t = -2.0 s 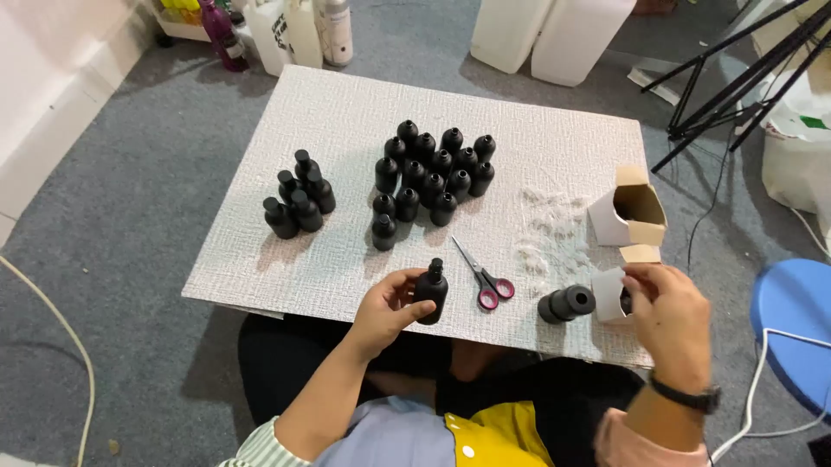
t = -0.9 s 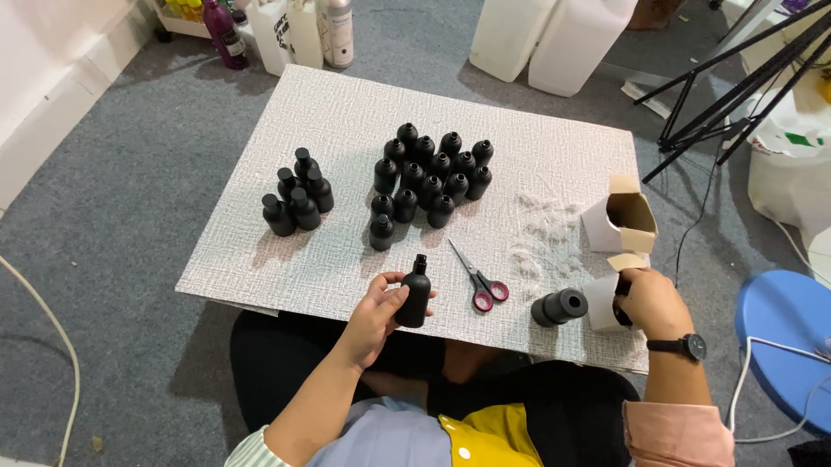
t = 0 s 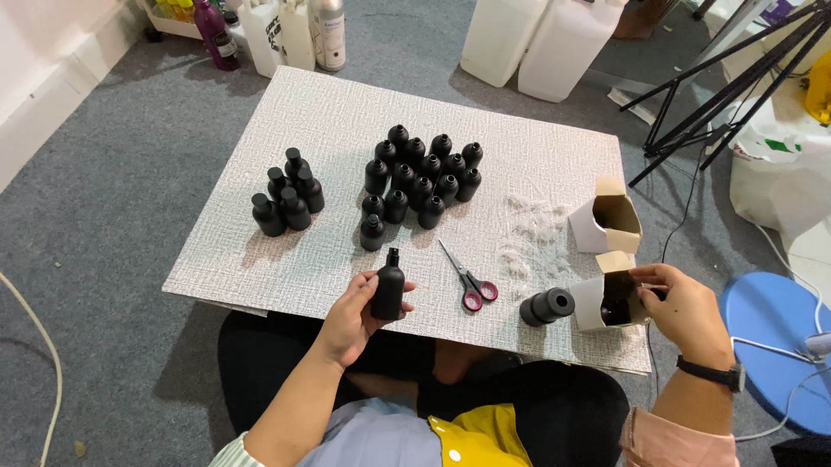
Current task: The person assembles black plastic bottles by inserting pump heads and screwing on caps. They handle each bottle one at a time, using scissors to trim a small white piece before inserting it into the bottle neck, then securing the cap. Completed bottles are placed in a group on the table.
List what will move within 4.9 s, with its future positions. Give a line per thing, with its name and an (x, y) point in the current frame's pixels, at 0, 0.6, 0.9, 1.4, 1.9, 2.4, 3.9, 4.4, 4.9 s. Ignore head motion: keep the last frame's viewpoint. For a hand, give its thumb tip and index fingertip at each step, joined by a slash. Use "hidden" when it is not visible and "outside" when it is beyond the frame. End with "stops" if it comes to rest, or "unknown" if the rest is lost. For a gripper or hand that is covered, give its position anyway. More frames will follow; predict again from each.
black plastic bottle: (388, 289) (397, 264) (403, 257) (419, 273) (418, 274) (414, 279) (414, 275) (420, 275) (412, 251)
black bottle cap: (653, 293) (570, 254) (523, 256) (498, 261) (486, 263) (468, 277) (458, 278) (458, 282) (443, 285)
left hand: (374, 278)/(386, 280) (406, 285)/(398, 254) (407, 277)/(401, 241) (419, 290)/(417, 260) (420, 291)/(423, 261) (417, 283)/(418, 271) (409, 248)/(407, 272) (418, 254)/(413, 267) (397, 209)/(411, 219)
right hand: (647, 293)/(632, 276) (583, 263)/(578, 237) (539, 259)/(530, 234) (507, 267)/(503, 238) (492, 272)/(495, 244) (474, 282)/(472, 266) (461, 278)/(458, 265) (469, 275)/(458, 290) (428, 290)/(438, 276)

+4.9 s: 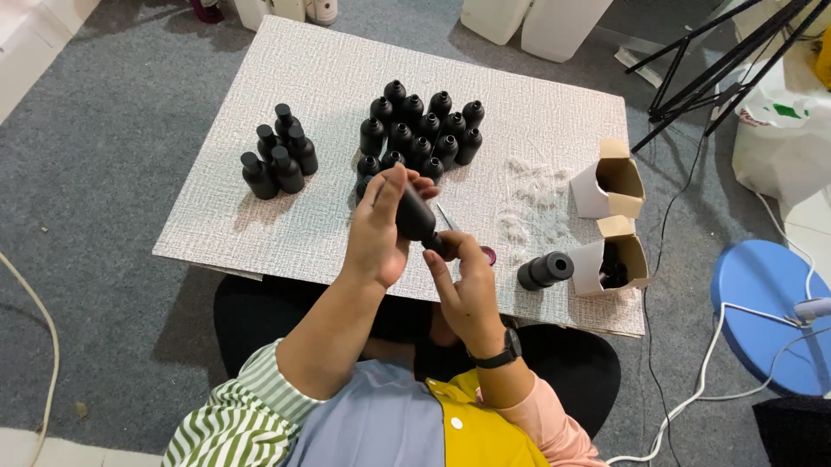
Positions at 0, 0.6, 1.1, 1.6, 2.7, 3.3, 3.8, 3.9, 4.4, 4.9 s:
black plastic bottle: (413, 211) (432, 223) (446, 226) (466, 244) (443, 257) (472, 246) (461, 258) (456, 262) (444, 262) (440, 248)
black bottle cap: (444, 248) (451, 260) (459, 233) (466, 207) hidden (466, 209) (455, 217) (453, 218) (446, 218) (446, 215)
left hand: (397, 167)/(411, 178) (427, 181)/(444, 190) (470, 231)/(469, 216) (436, 205)/(444, 186) (436, 155)/(453, 177) (462, 202)/(478, 189) (454, 212)/(474, 216) (449, 215)/(471, 219) (437, 210)/(470, 197) (434, 256)/(449, 241)
right hand: (429, 252)/(439, 238) (457, 261)/(435, 264) (469, 233)/(464, 260) (461, 258)/(469, 224) (427, 272)/(457, 238) (459, 253)/(485, 227) (465, 265)/(459, 250) (471, 267)/(449, 251) (470, 259)/(430, 239) (450, 256)/(444, 229)

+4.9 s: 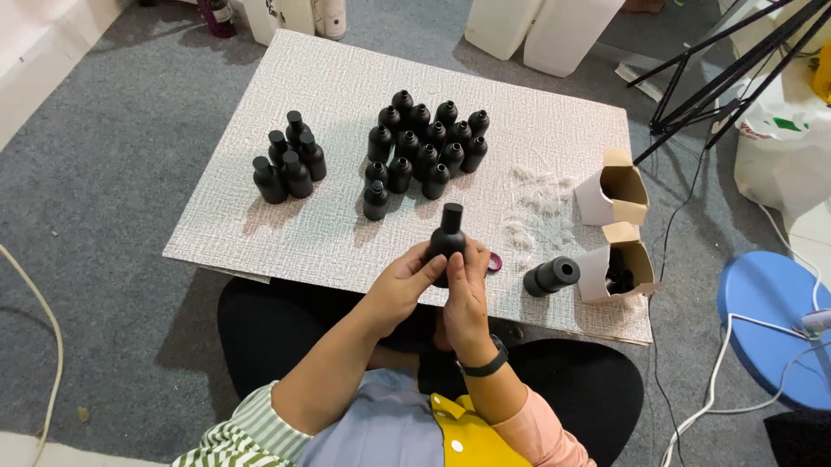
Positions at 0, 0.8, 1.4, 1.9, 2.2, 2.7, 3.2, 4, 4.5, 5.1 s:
black plastic bottle: (445, 249) (375, 261) (299, 235) (319, 264) (353, 268) (405, 274) (426, 258) (423, 244) (439, 265) (434, 249)
black bottle cap: (452, 217) (414, 242) (338, 218) (361, 248) (397, 248) (452, 260) (468, 244) (457, 221) hidden hidden
left hand: (440, 256)/(454, 242) (381, 251)/(388, 257) (308, 232)/(314, 234) (328, 258)/(336, 261) (360, 259)/(373, 259) (414, 265)/(420, 273) (439, 251)/(438, 261) (435, 234)/(437, 249) (440, 234)/(459, 274) (450, 249)/(435, 255)
right hand: (456, 257)/(450, 231) (407, 254)/(404, 229) (325, 231)/(319, 208) (350, 266)/(343, 240) (384, 273)/(387, 243) (440, 278)/(442, 249) (459, 255)/(457, 238) (452, 222)/(442, 216) (469, 220)/(473, 245) (452, 213)/(454, 236)

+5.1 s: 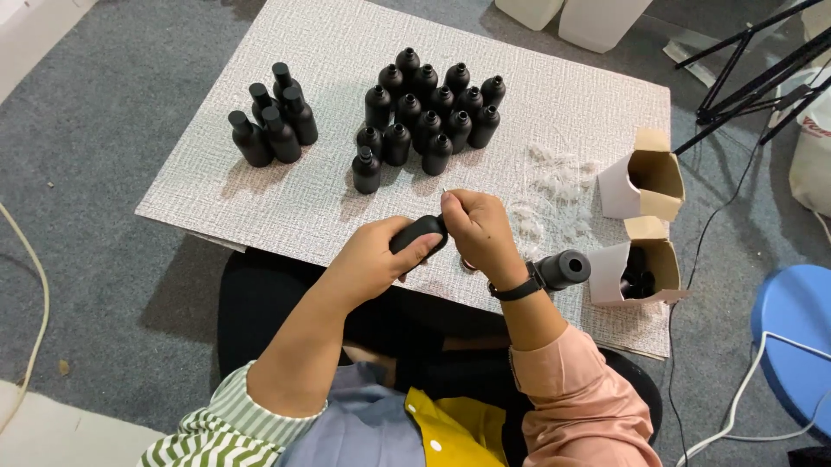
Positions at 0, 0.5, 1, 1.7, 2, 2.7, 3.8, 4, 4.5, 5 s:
black plastic bottle: (419, 237) (450, 261) (451, 275) (440, 251) (434, 219) (442, 257) (455, 270) (455, 275) (450, 264) (451, 219)
black bottle cap: hidden (479, 231) (466, 214) (448, 190) (441, 179) hidden (491, 249) (488, 252) (476, 215) (466, 181)
left hand: (437, 239)/(422, 245) (447, 240)/(472, 260) (462, 267)/(468, 296) (466, 270)/(449, 255) (447, 244)/(433, 199) (441, 238)/(445, 263) (441, 247)/(472, 293) (455, 262)/(461, 300) (464, 288)/(450, 271) (468, 252)/(434, 214)
right hand: (448, 198)/(448, 225) (481, 196)/(481, 232) (479, 221)/(487, 254) (461, 202)/(463, 228) (444, 219)/(444, 191) (482, 232)/(487, 255) (491, 220)/(495, 252) (487, 227)/(484, 250) (468, 224)/(469, 249) (467, 213)/(458, 207)

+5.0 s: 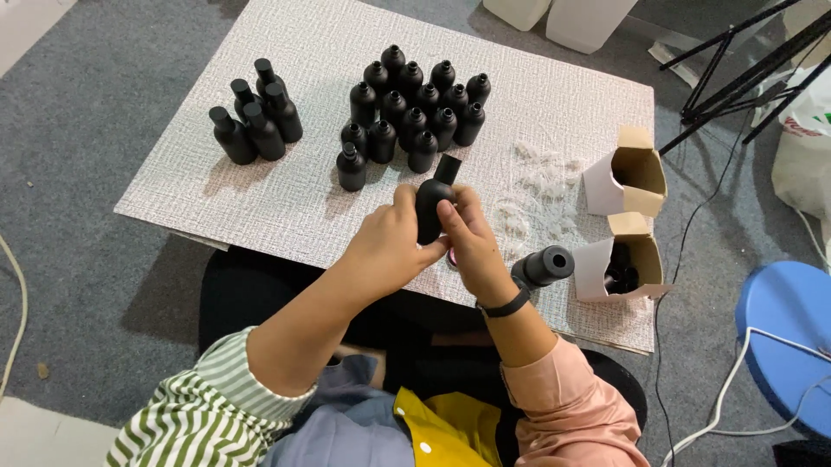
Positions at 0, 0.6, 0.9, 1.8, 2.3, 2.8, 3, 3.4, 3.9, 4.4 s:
black plastic bottle: (432, 208) (442, 221) (448, 227) (436, 230) (435, 235) (439, 247) (443, 251) (429, 230) (423, 237) (454, 209)
black bottle cap: (447, 170) (443, 181) (448, 185) (432, 181) (438, 192) (432, 196) (431, 201) (414, 192) (446, 183) (480, 173)
left hand: (448, 240)/(415, 203) (453, 179)/(463, 162) (457, 177)/(470, 165) (427, 173)/(451, 165) (439, 177)/(454, 172) (423, 181)/(446, 177) (419, 185)/(446, 182) (407, 147)/(437, 145) (412, 128)/(426, 176) (449, 229)/(460, 215)
right hand: (449, 202)/(440, 197) (443, 227)/(445, 208) (453, 229)/(450, 210) (465, 207)/(420, 205) (440, 234)/(430, 210) (469, 218)/(410, 225) (467, 220)/(414, 239) (410, 250)/(441, 214) (400, 254)/(423, 233) (475, 220)/(456, 189)

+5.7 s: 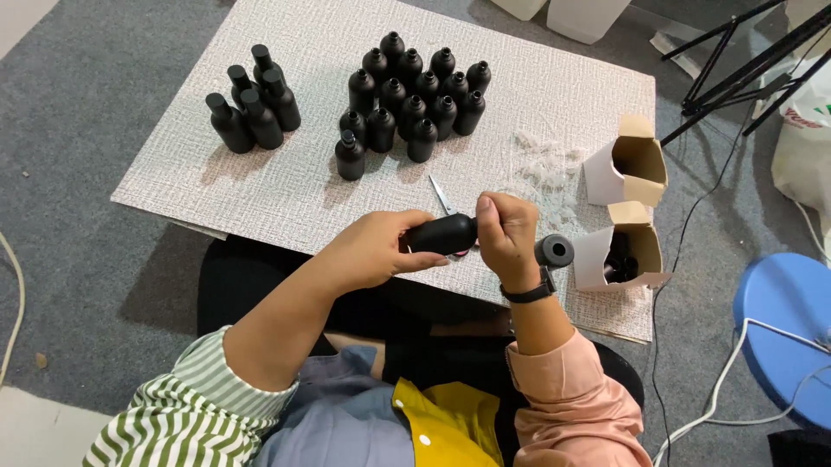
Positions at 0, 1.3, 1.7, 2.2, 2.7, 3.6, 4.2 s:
black plastic bottle: (441, 235) (302, 203) (297, 195) (303, 137) (303, 100) (291, 87) (291, 87)
black bottle cap: hidden (306, 189) (305, 184) hidden hidden (287, 63) (287, 63)
left hand: (444, 262)/(439, 231) (333, 252)/(277, 193) (335, 242)/(278, 193) (335, 240)/(283, 194) (334, 239)/(289, 197) (334, 238)/(293, 198) (324, 207)/(310, 171)
right hand: (488, 198)/(491, 234) (307, 217)/(313, 185) (302, 207)/(292, 174) (317, 150)/(307, 117) (321, 87)/(300, 77) (338, 94)/(339, 73) (349, 167)/(351, 147)

